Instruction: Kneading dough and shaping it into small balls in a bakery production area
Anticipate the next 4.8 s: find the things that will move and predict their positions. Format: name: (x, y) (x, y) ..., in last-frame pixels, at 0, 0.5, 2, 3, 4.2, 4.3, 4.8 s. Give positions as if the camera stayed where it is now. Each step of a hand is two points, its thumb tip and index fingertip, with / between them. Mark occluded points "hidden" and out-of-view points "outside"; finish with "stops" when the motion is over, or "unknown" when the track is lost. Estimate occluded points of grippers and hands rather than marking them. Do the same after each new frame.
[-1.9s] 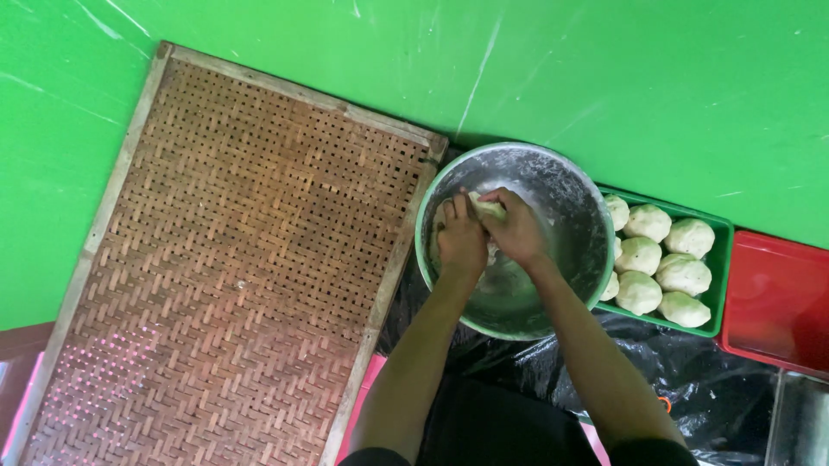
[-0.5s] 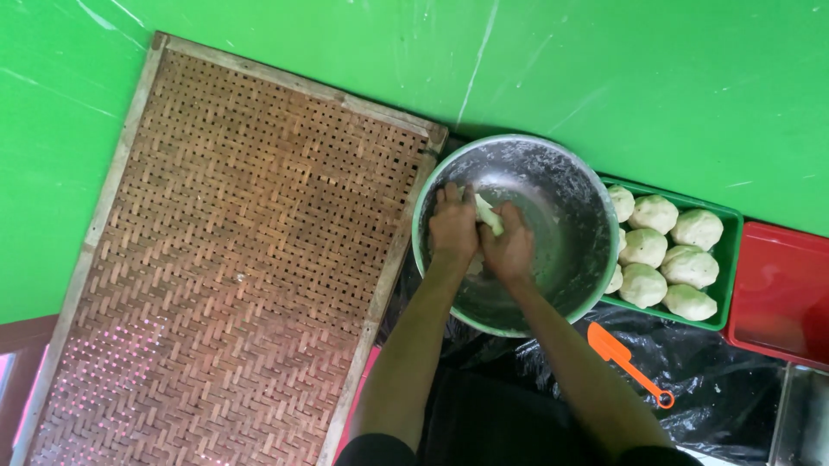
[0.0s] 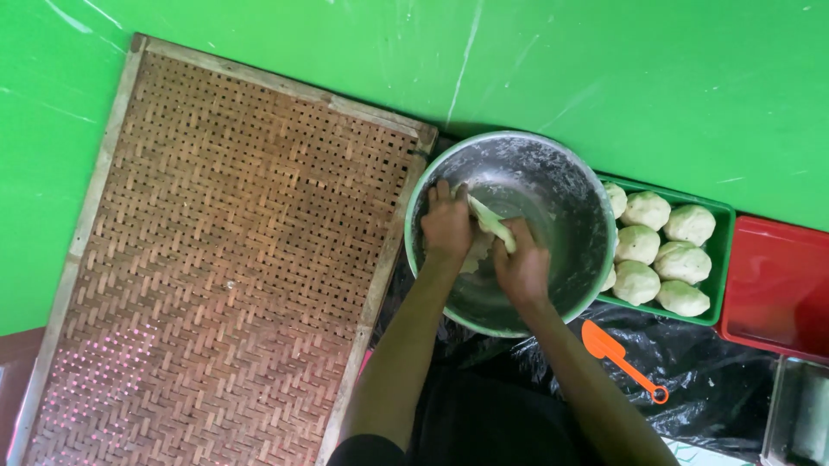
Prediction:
pale dough portion: (497, 229) (510, 232) (499, 248) (494, 243) (500, 261) (500, 263) (515, 247)
left hand: (462, 206)/(462, 191) (467, 207)/(461, 190) (471, 207)/(473, 196) (479, 209)/(482, 198) (509, 210)/(495, 216) (510, 209)/(496, 221) (495, 207)/(500, 201)
right hand: (496, 240)/(497, 228) (515, 235)/(509, 226) (496, 231)/(492, 226) (490, 216)/(485, 214) (506, 245)/(522, 202) (506, 247)/(526, 201) (529, 273)/(534, 217)

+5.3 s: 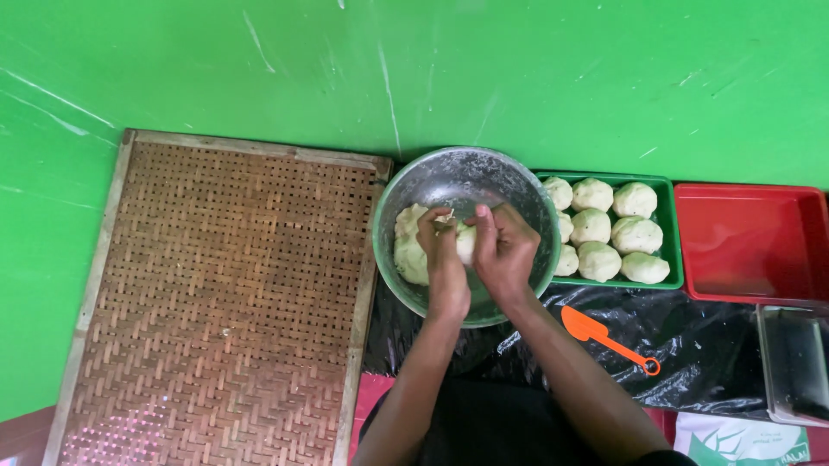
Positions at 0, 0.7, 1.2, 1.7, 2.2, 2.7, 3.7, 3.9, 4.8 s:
pale dough portion: (466, 243) (472, 253) (456, 263) (468, 257) (474, 270) (478, 269) (485, 267) (481, 262) (476, 263)
left hand: (456, 223)/(451, 205) (456, 220)/(479, 217) (439, 222)/(448, 235) (456, 230)/(472, 228) (458, 229)/(485, 245) (478, 241)/(478, 248) (462, 248)/(461, 259) (459, 249)/(468, 253) (470, 244)/(465, 240)
right hand: (479, 206)/(466, 227) (502, 200)/(498, 193) (478, 235)/(459, 213) (449, 251)/(456, 235) (488, 218)/(497, 270) (520, 214)/(482, 214) (504, 232)/(500, 269) (505, 236)/(495, 250) (468, 287)/(481, 238)

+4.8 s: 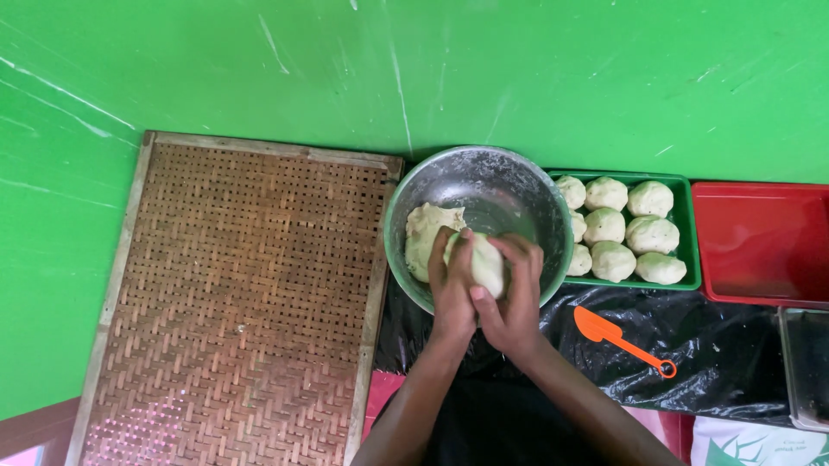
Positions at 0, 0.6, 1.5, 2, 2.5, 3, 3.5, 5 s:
pale dough portion: (481, 264) (500, 268) (501, 260) (504, 243) (507, 261) (498, 265) (501, 271) (495, 274)
left hand: (475, 244)/(471, 241) (482, 243)/(500, 232) (483, 240)/(493, 274) (499, 252)/(488, 241) (490, 253)/(494, 256) (495, 254)/(494, 264) (489, 246)/(501, 266) (498, 260)/(490, 262)
right hand: (473, 287)/(487, 239) (531, 224)/(507, 254) (505, 235)/(501, 264) (530, 231)/(514, 249) (519, 239)/(502, 227) (527, 226)/(517, 272) (519, 240)/(510, 256) (522, 253)/(503, 244)

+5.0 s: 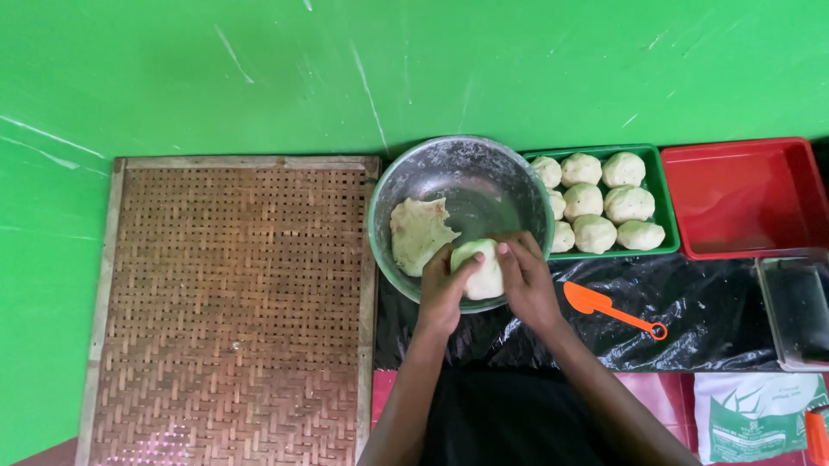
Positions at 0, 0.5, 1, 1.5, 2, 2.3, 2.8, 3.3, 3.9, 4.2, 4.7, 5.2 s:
pale dough portion: (479, 269) (481, 286) (510, 265) (523, 263) (541, 268) (563, 267) (591, 265) (640, 279) (672, 274) (643, 274) (644, 287) (638, 297)
left hand: (480, 256)/(473, 258) (469, 256)/(474, 263) (497, 223)/(513, 227) (482, 246)/(498, 225) (522, 241)/(535, 249) (544, 234)/(552, 248) (584, 242)/(580, 206) (642, 262)/(641, 243) (700, 283)/(666, 234) (621, 265)/(620, 247) (615, 266)/(624, 276) (607, 263)/(612, 282)
right hand: (502, 246)/(483, 239) (506, 254)/(506, 223) (496, 267)/(495, 231) (520, 241)/(518, 243) (560, 243)/(534, 233) (619, 244)/(562, 197) (609, 232)/(570, 223) (637, 248)/(605, 244) (676, 248)/(652, 249) (677, 264)/(646, 224) (645, 277)/(645, 272) (657, 294)/(652, 274)

